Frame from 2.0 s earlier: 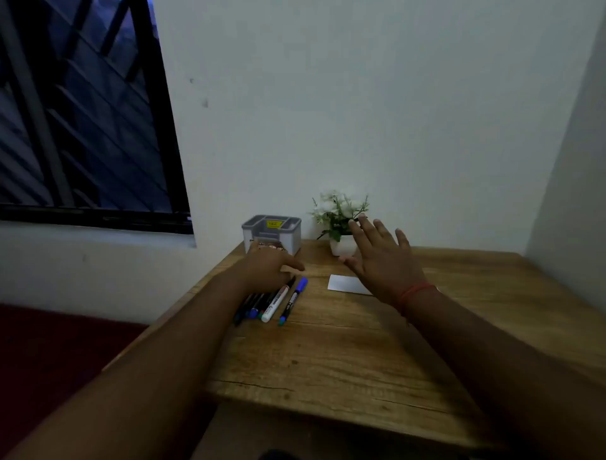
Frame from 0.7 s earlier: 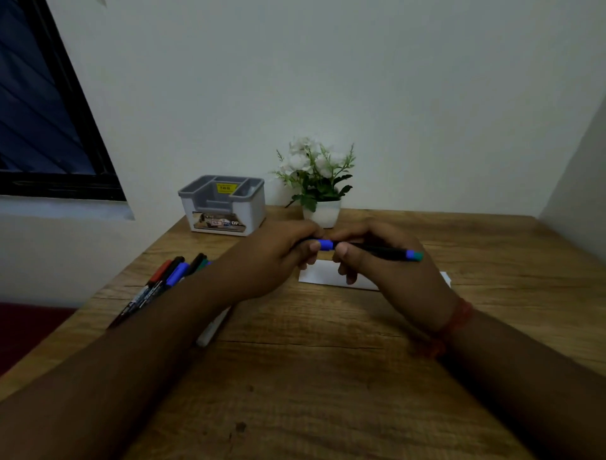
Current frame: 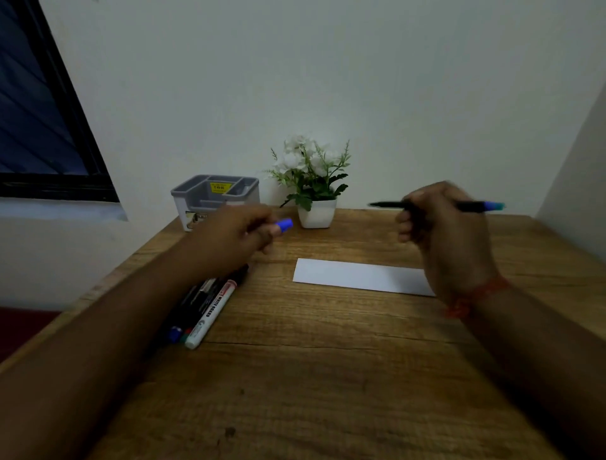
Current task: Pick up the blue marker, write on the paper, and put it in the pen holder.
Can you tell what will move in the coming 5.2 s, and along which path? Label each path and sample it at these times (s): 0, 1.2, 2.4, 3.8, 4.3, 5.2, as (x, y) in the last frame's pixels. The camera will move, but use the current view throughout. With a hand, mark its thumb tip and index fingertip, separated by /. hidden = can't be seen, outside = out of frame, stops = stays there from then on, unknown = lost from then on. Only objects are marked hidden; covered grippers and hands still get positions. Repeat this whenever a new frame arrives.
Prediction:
thin blue marker with black barrel: (440, 206) (392, 234) (385, 280) (383, 275) (386, 273) (391, 271)
folded white paper strip: (369, 278) (364, 294) (364, 309) stops
left hand: (277, 225)/(278, 236) (334, 299)/(328, 243) (324, 298)/(318, 245) stops
right hand: (417, 195)/(408, 200) (370, 230)/(353, 246) (336, 300)/(339, 296) (339, 298)/(342, 296) (341, 298)/(344, 294) (345, 297)/(347, 294)

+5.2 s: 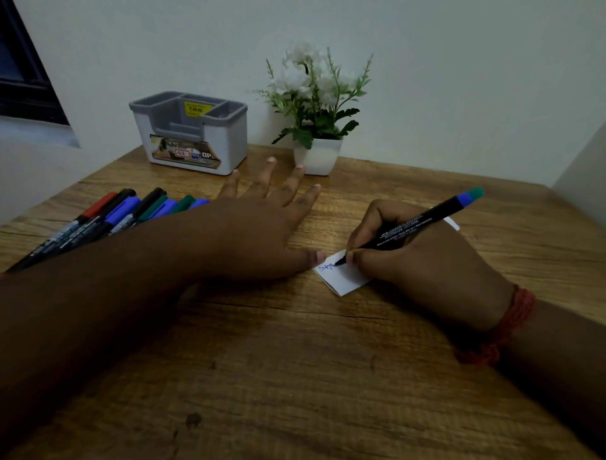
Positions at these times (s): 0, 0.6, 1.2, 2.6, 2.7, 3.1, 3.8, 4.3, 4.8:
thin blue marker with black barrel: (412, 226) (463, 201) (442, 212) (416, 163) (397, 160) (260, 56) (229, 74) (241, 102) (241, 102)
blue marker cap: hidden (289, 220) (308, 214) (362, 193) (351, 201) (271, 62) (252, 72) (242, 77) (242, 77)
left hand: (323, 255)/(320, 185) (313, 227)/(314, 166) (309, 215)/(315, 207) (346, 178)/(344, 130) (303, 157)/(294, 103) (219, 148)/(194, 88) (218, 142)/(193, 84) (216, 139)/(191, 74) (220, 142)/(227, 106)
right hand: (350, 254)/(355, 250) (376, 217)/(384, 215) (383, 213)/(372, 205) (395, 155)/(371, 172) (375, 159)/(360, 173) (268, 61)/(274, 58) (220, 24)/(224, 33) (232, 28)/outside (334, 208)/(329, 166)

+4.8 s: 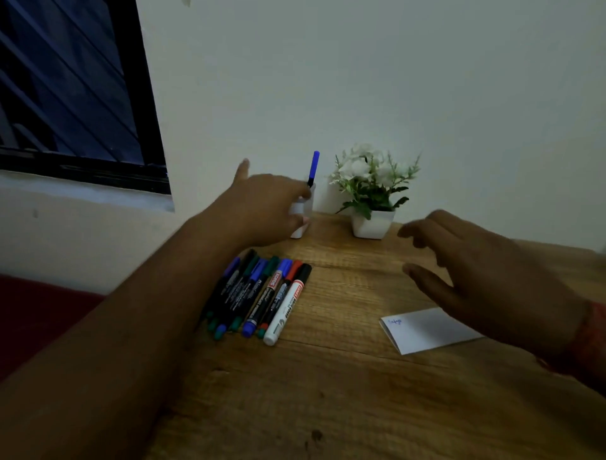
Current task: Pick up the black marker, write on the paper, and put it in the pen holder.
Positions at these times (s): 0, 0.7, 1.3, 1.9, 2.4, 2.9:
black whiteboard marker with white barrel: (288, 304) (313, 314) (413, 278) (476, 294) outside (514, 265)
black marker cap: (303, 273) (319, 279) (355, 263) (400, 282) (352, 267) (376, 270)
left hand: (308, 218)/(311, 191) (313, 284)/(340, 287) (360, 269)/(376, 263) (402, 286)/(421, 281) (363, 272)/(377, 269) (387, 280)/(384, 259)
right hand: (406, 272)/(398, 239) (426, 307)/(410, 278) (415, 312)/(408, 277) (418, 278)/(426, 285) (514, 263)/(520, 274) (466, 259)/(470, 265)

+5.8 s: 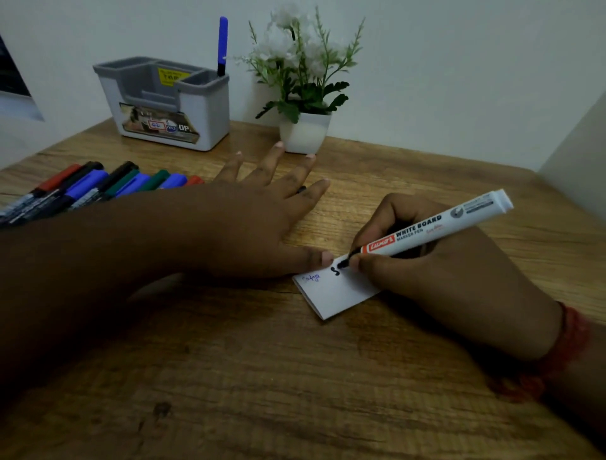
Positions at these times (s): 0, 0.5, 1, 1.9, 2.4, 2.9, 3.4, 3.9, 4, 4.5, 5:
black whiteboard marker with white barrel: (426, 229) (433, 229) (437, 226) (455, 206) (502, 191) (452, 198) (457, 196) (438, 199) (439, 195) (446, 154) (280, 101)
black marker cap: (301, 190) (301, 190) (301, 190) (301, 190) (301, 190) (304, 188) (343, 186) (363, 192) (364, 191) (368, 144) hidden
right hand: (341, 261)/(352, 257) (354, 256)/(372, 253) (355, 250)/(372, 253) (379, 236)/(385, 240) (408, 209)/(419, 199) (408, 198)/(394, 186) (420, 194)/(400, 183) (408, 199)/(401, 189) (413, 198)/(404, 191) (440, 129)/(405, 147) (295, 80)/(283, 107)

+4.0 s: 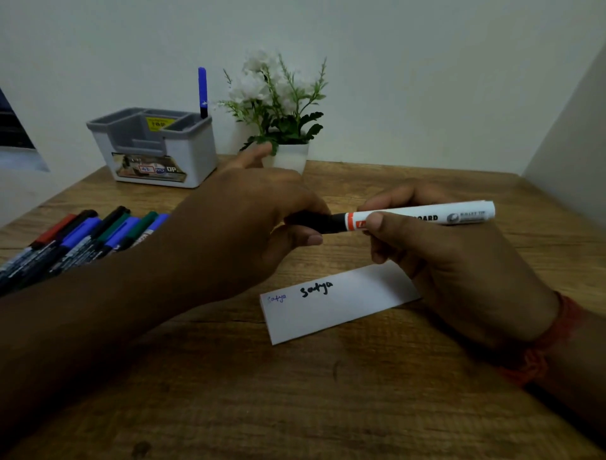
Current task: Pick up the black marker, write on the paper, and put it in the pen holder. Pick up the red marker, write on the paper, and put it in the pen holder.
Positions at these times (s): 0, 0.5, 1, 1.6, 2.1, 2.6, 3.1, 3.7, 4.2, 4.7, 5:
black whiteboard marker with white barrel: (402, 217) (400, 181) (254, 140) (197, 74) (199, 111) (200, 119) stops
black marker cap: (323, 223) (320, 182) hidden hidden hidden (206, 99) stops
thin red marker with black barrel: hidden hidden (143, 264) (143, 264) (143, 264) (143, 264) (143, 264) (144, 264) (226, 260) (301, 217) (371, 201)
red marker cap: (178, 224) (178, 224) (178, 224) (178, 224) (178, 224) (178, 224) (178, 224) (178, 230) (198, 233) (252, 209) (298, 211)
left hand: (323, 232)/(332, 220) (314, 197)/(320, 159) (198, 146)/(168, 72) (181, 148)/(138, 77) (181, 150)/(135, 77) (176, 155)/(130, 80) (169, 188)/(173, 161) (172, 223)/(202, 231) (191, 231)/(211, 227) (239, 205)/(246, 201) (291, 209)/(300, 209)
right hand: (369, 226)/(364, 218) (384, 163)/(361, 177) (263, 122)/(256, 146) (170, 22)/(185, 17) (182, 77)/(196, 68) (183, 64)/(173, 31) (302, 238)/(297, 216) (301, 243)/(292, 224) (305, 241)/(301, 225) (300, 233)/(295, 204) (314, 207)/(315, 205)

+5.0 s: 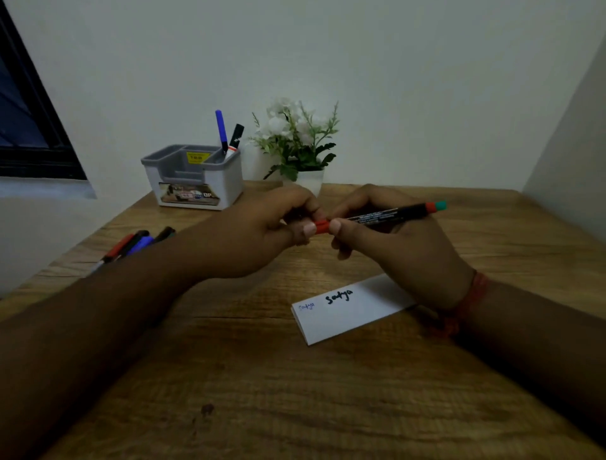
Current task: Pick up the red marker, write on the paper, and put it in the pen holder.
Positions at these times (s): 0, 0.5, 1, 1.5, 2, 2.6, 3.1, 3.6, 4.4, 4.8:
thin red marker with black barrel: (379, 217) (399, 210) (399, 209) (441, 195) (427, 252) (427, 255) (429, 251) (428, 250) (433, 249) (432, 247)
red marker cap: (321, 227) (299, 222) (307, 249) (305, 252) hidden hidden hidden hidden hidden hidden
left hand: (315, 226)/(321, 226) (288, 217)/(291, 225) (311, 252)/(312, 243) (337, 251)/(331, 221) (347, 281)/(341, 225) stops
right hand: (334, 223)/(334, 222) (351, 208)/(354, 209) (360, 208)/(355, 207) (376, 219)/(381, 209) (372, 285)/(370, 277) (369, 284)/(372, 281) (373, 282)/(376, 280) (372, 280)/(378, 279) stops

